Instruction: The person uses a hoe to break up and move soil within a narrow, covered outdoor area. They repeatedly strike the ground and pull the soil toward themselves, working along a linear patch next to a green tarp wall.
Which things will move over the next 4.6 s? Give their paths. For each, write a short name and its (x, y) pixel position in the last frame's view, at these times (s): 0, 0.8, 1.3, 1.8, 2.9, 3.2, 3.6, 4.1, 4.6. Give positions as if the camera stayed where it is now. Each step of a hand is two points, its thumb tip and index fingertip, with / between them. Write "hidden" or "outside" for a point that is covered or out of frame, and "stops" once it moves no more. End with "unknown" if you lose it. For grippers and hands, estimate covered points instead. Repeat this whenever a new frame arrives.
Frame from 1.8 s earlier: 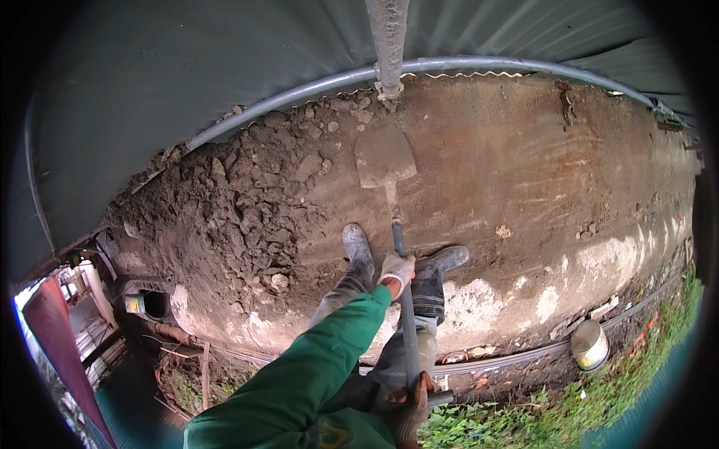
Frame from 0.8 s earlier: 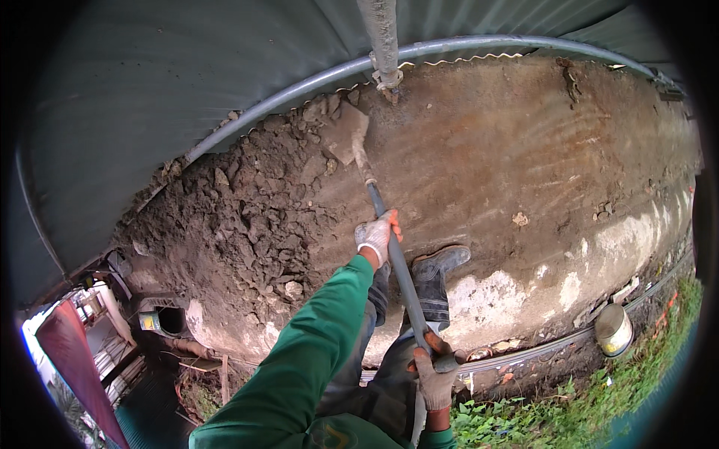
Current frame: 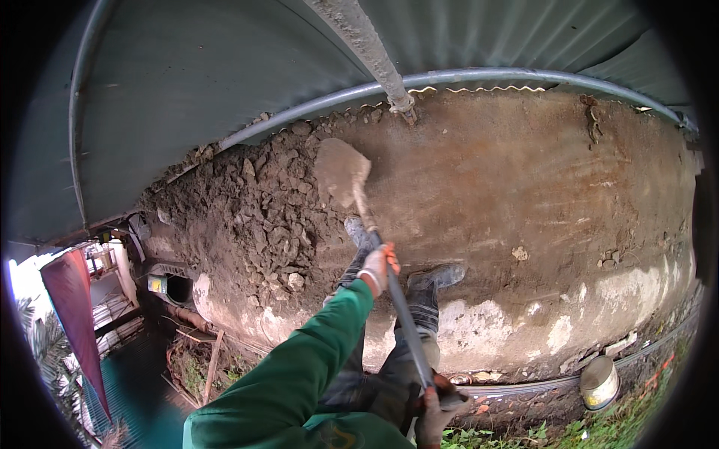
metal shovel with grey T-handle: (374, 236) (391, 175) (311, 161) (254, 251) (362, 160) (329, 181) (358, 199) (443, 227) (498, 219)
left hand: (390, 243)/(391, 249) (422, 182)/(425, 189) (342, 156)/(343, 164) (264, 249)/(272, 248) (374, 149)/(377, 154) (341, 168)/(343, 173) (366, 190)/(367, 195) (460, 218)/(464, 223) (526, 183)/(528, 193)
right hand: (428, 393)/(435, 387) (472, 299)/(471, 298) (390, 238)/(408, 231) (383, 327)/(385, 307) (491, 132)/(496, 145) (433, 160)/(440, 173) (475, 228)/(480, 236) (595, 295)/(591, 307) (670, 233)/(674, 245)

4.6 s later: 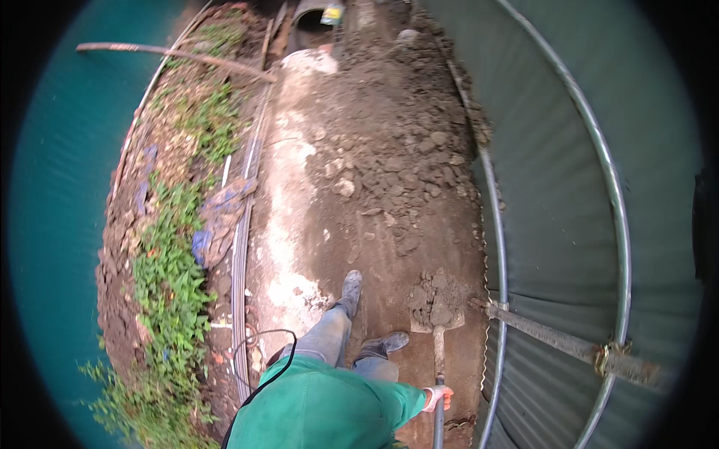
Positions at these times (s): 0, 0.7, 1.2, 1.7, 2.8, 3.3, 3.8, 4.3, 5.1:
metal shovel with grey T-handle: (439, 379) (168, 271) (275, 310) (310, 300) (404, 229) (397, 250) (405, 336) (455, 371) (187, 347)
left hand: (454, 390)/(449, 392) (170, 260)/(173, 262) (282, 311)/(284, 317) (305, 281)/(310, 282) (407, 243)/(408, 244) (401, 251)/(398, 255) (411, 338)/(408, 341) (469, 372)/(464, 376) (190, 329)/(193, 335)
right hand: outside (221, 248)/(234, 257) (291, 262)/(305, 256) (397, 366)/(396, 364) (436, 315)/(429, 319) (415, 338)/(410, 341) (411, 438)/(404, 441) outside (198, 330)/(211, 328)

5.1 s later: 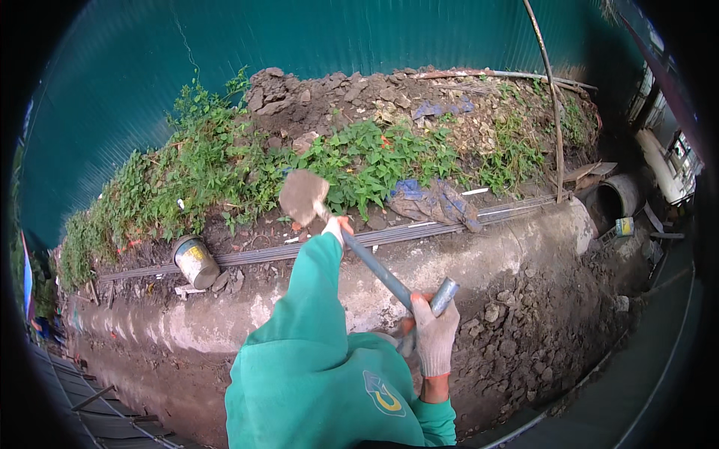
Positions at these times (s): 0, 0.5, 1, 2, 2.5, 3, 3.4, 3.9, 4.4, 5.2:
metal shovel with grey T-handle: (351, 241) (376, 351) (397, 382) (453, 339) (436, 343) (407, 390) (349, 429) (437, 377) (347, 199) (421, 394)
left hand: (347, 219)/(344, 225) (372, 325)/(370, 332) (388, 381)/(385, 382) (445, 343)/(443, 342) (433, 347)/(430, 346) (405, 396)/(401, 396) (342, 435)/(338, 433) (444, 381)/(440, 383) (337, 163)/(333, 168) (409, 388)/(407, 388)
right hand: (424, 299)/(424, 306) (432, 435)/(432, 434) outside (389, 382)/(387, 377) (360, 382)/(356, 380) (309, 440)/(305, 437) outside outside (398, 284)/(406, 282) outside

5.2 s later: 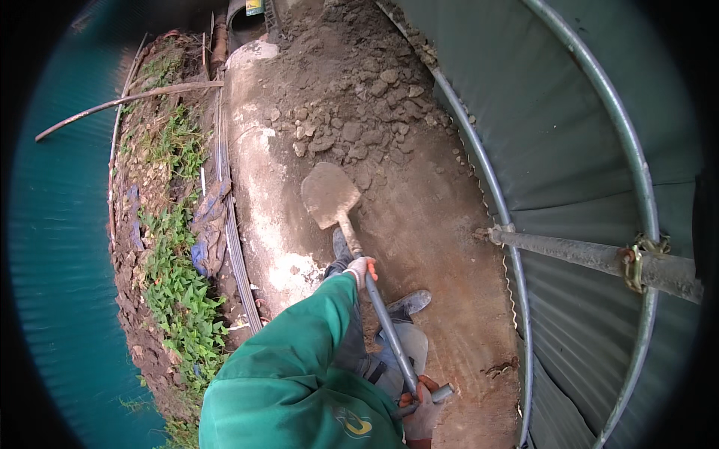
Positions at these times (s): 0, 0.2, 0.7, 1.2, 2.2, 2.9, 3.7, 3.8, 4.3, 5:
metal shovel with grey T-handle: (359, 258) (414, 301) (353, 167) (359, 193) (424, 324) (315, 250) (269, 337) (271, 339) (292, 329) (431, 294)
left hand: (373, 261)/(370, 265) (422, 309)/(422, 313) (359, 182)/(359, 184) (365, 190)/(364, 196) (438, 325)/(434, 331) (318, 230)/(321, 236) (297, 339)/(299, 337) (298, 338)/(300, 336) (285, 307)/(287, 314) (440, 301)/(437, 305)
right hand: (426, 386)/(424, 381) (442, 408)/(435, 407) (364, 259)/(365, 259) (395, 279)/(391, 283) (458, 441)/(456, 442) (463, 306)/(466, 311) (179, 292)/(187, 279) (184, 295)/(191, 281) (396, 354)/(397, 347) (449, 411)/(442, 408)

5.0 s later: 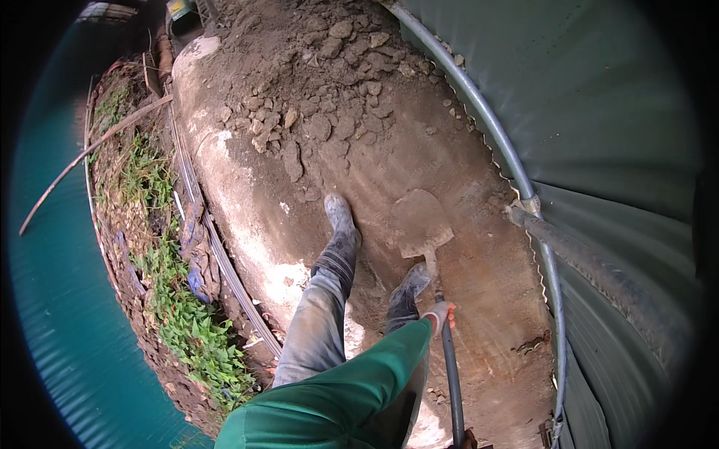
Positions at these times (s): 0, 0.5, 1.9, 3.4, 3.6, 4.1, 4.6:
metal shovel with grey T-handle: (440, 301) (342, 119) (452, 355) (263, 390) (270, 387) (301, 356) (386, 309)
left hand: (454, 301)/(451, 309) (358, 137)/(357, 140) (472, 353)/(467, 358) (285, 359)/(285, 357) (277, 345)/(280, 344) (292, 312)/(295, 321) (402, 286)/(401, 294)
right hand: (463, 444)/(459, 434) (358, 233)/(373, 239) outside (168, 393)/(174, 384) (237, 410)/(254, 398) (479, 403)/(478, 393) (477, 441)/(466, 443)

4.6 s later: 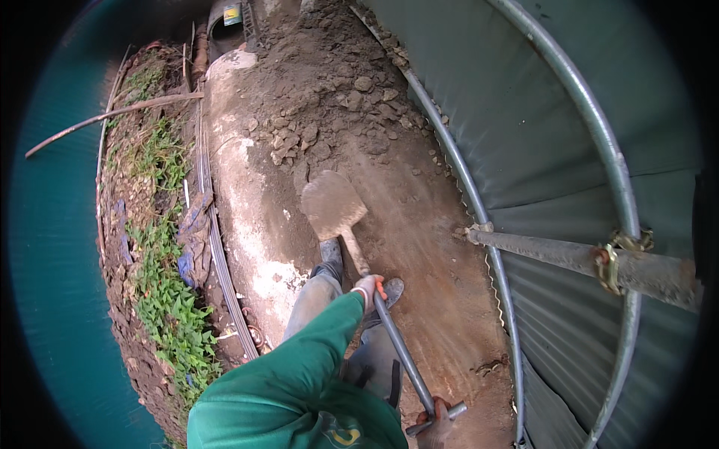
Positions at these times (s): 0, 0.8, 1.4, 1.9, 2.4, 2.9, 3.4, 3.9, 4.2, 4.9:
metal shovel with grey T-handle: (370, 283) (371, 145) (369, 170) (387, 269) (424, 330) (241, 255) (199, 347) (245, 309) (252, 294) (397, 332)
left hand: (381, 276)/(380, 281) (379, 160)/(379, 162) (378, 175)/(375, 177) (397, 273)/(396, 276) (445, 333)/(441, 336) (238, 237)/(242, 239) (215, 341)/(217, 344) (265, 292)/(267, 297) (266, 271)/(269, 271) (405, 337)/(404, 343)
right hand: (443, 400)/(433, 404) (395, 229)/(384, 235) (390, 268)/(385, 271) (415, 375)/(411, 380) (481, 423)/(478, 428) (360, 248)/(368, 253) (159, 305)/(171, 298) (213, 322)/(235, 316) (290, 374)/(305, 361) (427, 440)/(424, 435)

